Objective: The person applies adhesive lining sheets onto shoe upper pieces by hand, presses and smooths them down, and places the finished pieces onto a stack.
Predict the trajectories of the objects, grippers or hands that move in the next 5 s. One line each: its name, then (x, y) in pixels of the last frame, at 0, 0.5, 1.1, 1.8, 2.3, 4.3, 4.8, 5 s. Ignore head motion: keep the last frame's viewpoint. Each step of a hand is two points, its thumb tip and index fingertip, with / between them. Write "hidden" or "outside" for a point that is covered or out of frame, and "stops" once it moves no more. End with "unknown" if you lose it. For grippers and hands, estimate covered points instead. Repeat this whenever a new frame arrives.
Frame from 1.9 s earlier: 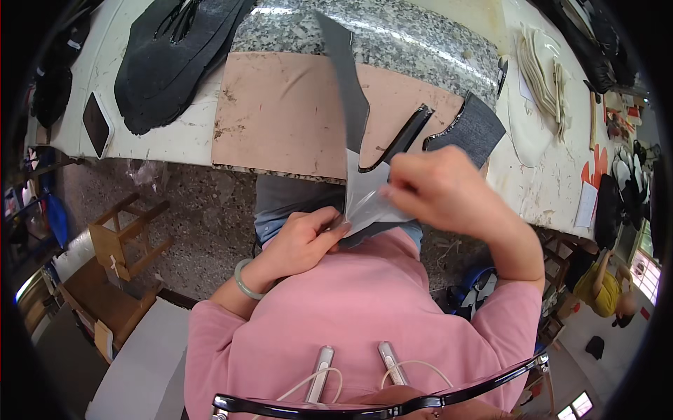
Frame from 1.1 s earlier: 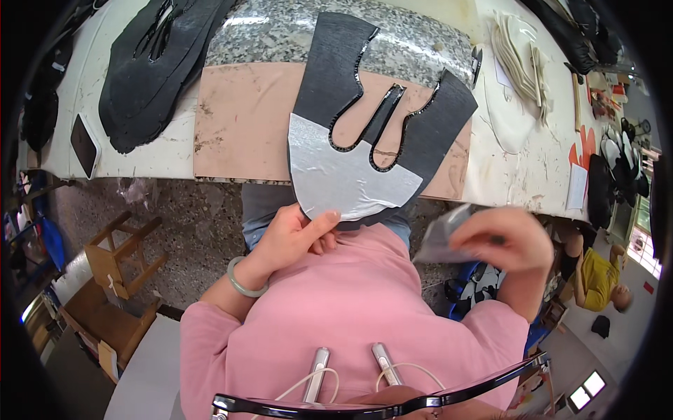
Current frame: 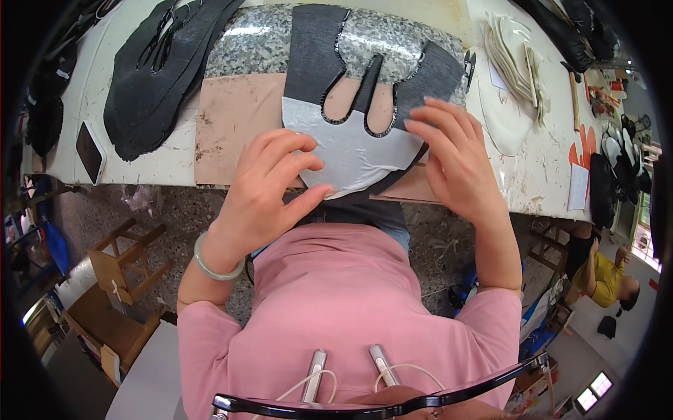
left hand: (324, 194)/(315, 169) (329, 211)/(325, 181) (335, 204)/(329, 177) (317, 181)/(326, 176) stops
right hand: (438, 152)/(416, 132) (368, 200)/(373, 193) (369, 210)/(369, 201) (357, 205)/(368, 197) (357, 208)/(370, 199) (358, 206)/(366, 203) stops

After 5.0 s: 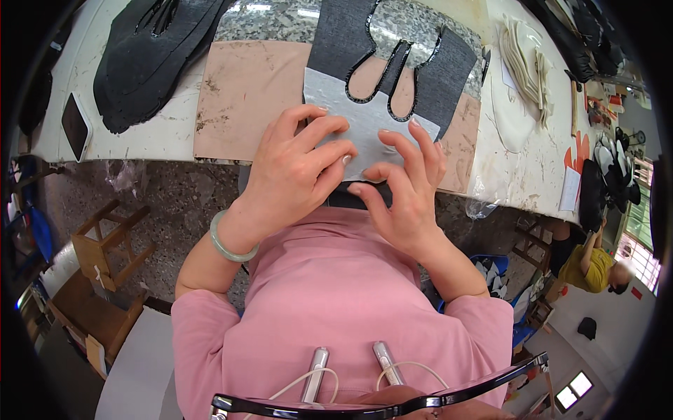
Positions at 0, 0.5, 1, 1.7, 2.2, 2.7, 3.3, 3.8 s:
black shoe upper with grey lining: (377, 107) (377, 106) (377, 106) (376, 107) (377, 108) (370, 89) stops
left hand: (332, 158)/(343, 154) (332, 158)/(342, 152) (334, 159)/(343, 151) (335, 167)/(344, 156) (355, 193)/(362, 179) (333, 155)/(339, 148) stops
right hand: (365, 186)/(374, 184) (360, 186)/(371, 183) (356, 186)/(366, 184) (360, 199)/(366, 191) (415, 171)/(415, 138) (390, 161)/(391, 122) (380, 163)/(374, 141) (371, 158)/(369, 151)

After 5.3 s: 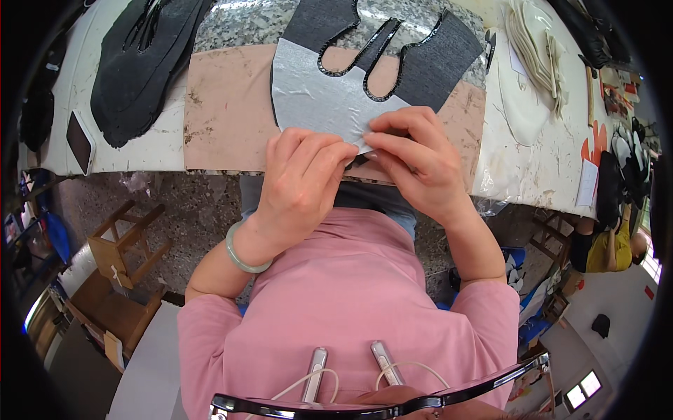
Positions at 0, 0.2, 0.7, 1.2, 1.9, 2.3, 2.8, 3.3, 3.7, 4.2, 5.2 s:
black shoe upper with grey lining: (354, 84) (355, 84) (354, 85) (359, 91) (368, 105) (368, 110) (373, 81) (366, 83) (364, 88) (368, 92) (505, 98)
left hand: (340, 160)/(351, 148) (341, 157)/(352, 141) (331, 164)/(347, 148) (326, 179)/(345, 157) (321, 190)/(330, 174) (318, 193)/(330, 178) (319, 149)/(322, 137) (305, 163)/(308, 143) (296, 178)/(302, 156) (299, 203)/(310, 111) (229, 151)/(123, 85)
right hand: (382, 157)/(377, 132) (379, 148)/(375, 131) (388, 156)/(374, 132) (387, 170)/(373, 132) (388, 216)/(363, 168) (369, 208)/(344, 169) (347, 170)/(345, 128) (352, 170)/(342, 149) (366, 201)/(351, 175) (337, 230)/(311, 162) (517, 44)/(511, 19)

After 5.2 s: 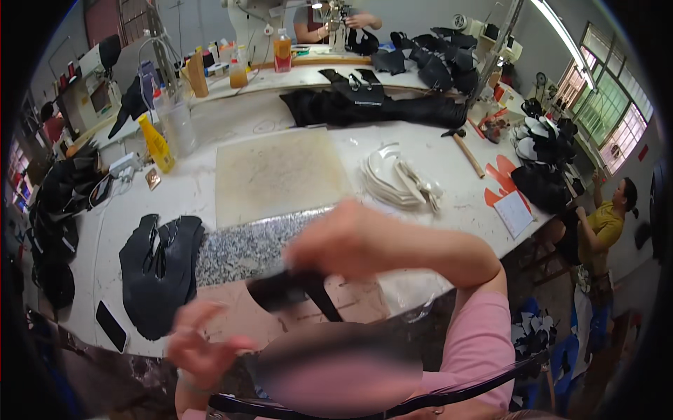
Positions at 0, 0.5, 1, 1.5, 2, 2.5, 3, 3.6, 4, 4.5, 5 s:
black shoe upper with grey lining: (300, 289) (353, 42) (354, 96) (354, 96) (354, 96) (354, 96) (354, 96) (354, 96) hidden hidden hidden
black shoe upper: hidden hidden hidden (189, 251) (253, 277) (257, 278) (252, 280) (244, 279) (282, 292) stops
black shoe upper: hidden hidden hidden hidden (281, 280) (272, 307) (272, 307) (272, 307) (234, 308) hidden hidden
white lining sheets: (406, 239) (406, 239) (406, 239) (406, 239) (407, 226) (444, 237) (333, 281) (395, 261) (376, 281) (298, 324) (297, 319)
left hand: (237, 333)/(200, 310) (184, 331)/(162, 297) (167, 327)/(167, 318) (216, 298)/(214, 286) (290, 322)/(278, 303) (227, 285)/(207, 254) (252, 332)/(237, 297) (246, 326)/(246, 314) (317, 354)/(310, 321) (266, 323)/(255, 304) (262, 323)/(238, 292)
right hand: (310, 258)/(299, 254) (388, 51)/(388, 51) (381, 129)/(385, 121) (418, 237)/(421, 223) (417, 244)/(419, 233) (470, 224)/(466, 209) (355, 264)/(356, 246) (406, 254)/(398, 234) (401, 270)/(395, 250) (329, 303)/(329, 298) (322, 299)/(328, 264)

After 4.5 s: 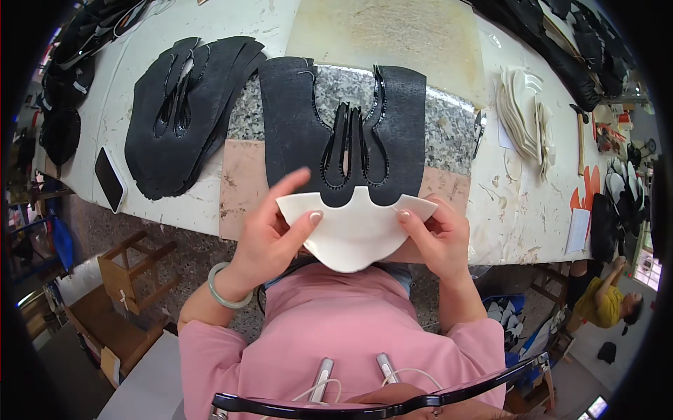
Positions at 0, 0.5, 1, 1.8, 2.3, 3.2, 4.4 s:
black shoe upper: (352, 181) (352, 181) (352, 181) (352, 181) (352, 181) (353, 194) (354, 201)
white lining sheets: (355, 231) (353, 215) (353, 210) (352, 213) (352, 213) (339, 239) (499, 195)
left hand: (313, 217)/(306, 181) (303, 207)/(285, 155) (310, 199)/(288, 151) (328, 256)/(344, 220) (321, 286)/(329, 272) (341, 248)/(349, 227) (336, 277)/(344, 275)
right hand: (403, 218)/(404, 210) (394, 206)/(419, 163) (392, 206)/(418, 162) (373, 285)/(355, 255) (348, 262)/(336, 228) (375, 266)/(363, 259) (528, 189)/(535, 177)

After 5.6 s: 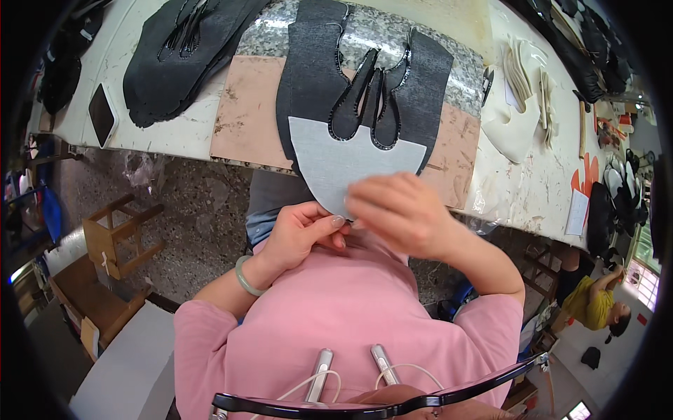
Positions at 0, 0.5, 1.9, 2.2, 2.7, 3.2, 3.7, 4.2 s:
black shoe upper: (363, 131) (361, 134) (356, 139) (357, 156) (364, 156) (353, 169) (357, 151) outside
grey adhesive lining sheet: (352, 171) (355, 172) (341, 180) (341, 194) (351, 190) (355, 211) (349, 198) hidden
clear backing film: hidden hidden (333, 203) (342, 212) (345, 214) (514, 63) (438, 271) hidden
left hand: (336, 218)/(346, 220) (350, 224)/(353, 223) (323, 223)/(326, 222) (339, 219)/(342, 221) (342, 209)/(349, 213) (335, 223)/(331, 236) (337, 218)/(355, 204) (342, 215)/(345, 151)
right hand: (365, 220)/(356, 194) (376, 229)/(370, 210) (350, 204)/(352, 193) (362, 208)/(362, 200) (349, 232)/(355, 204) (527, 76)/(531, 72) (461, 300)/(452, 250) outside

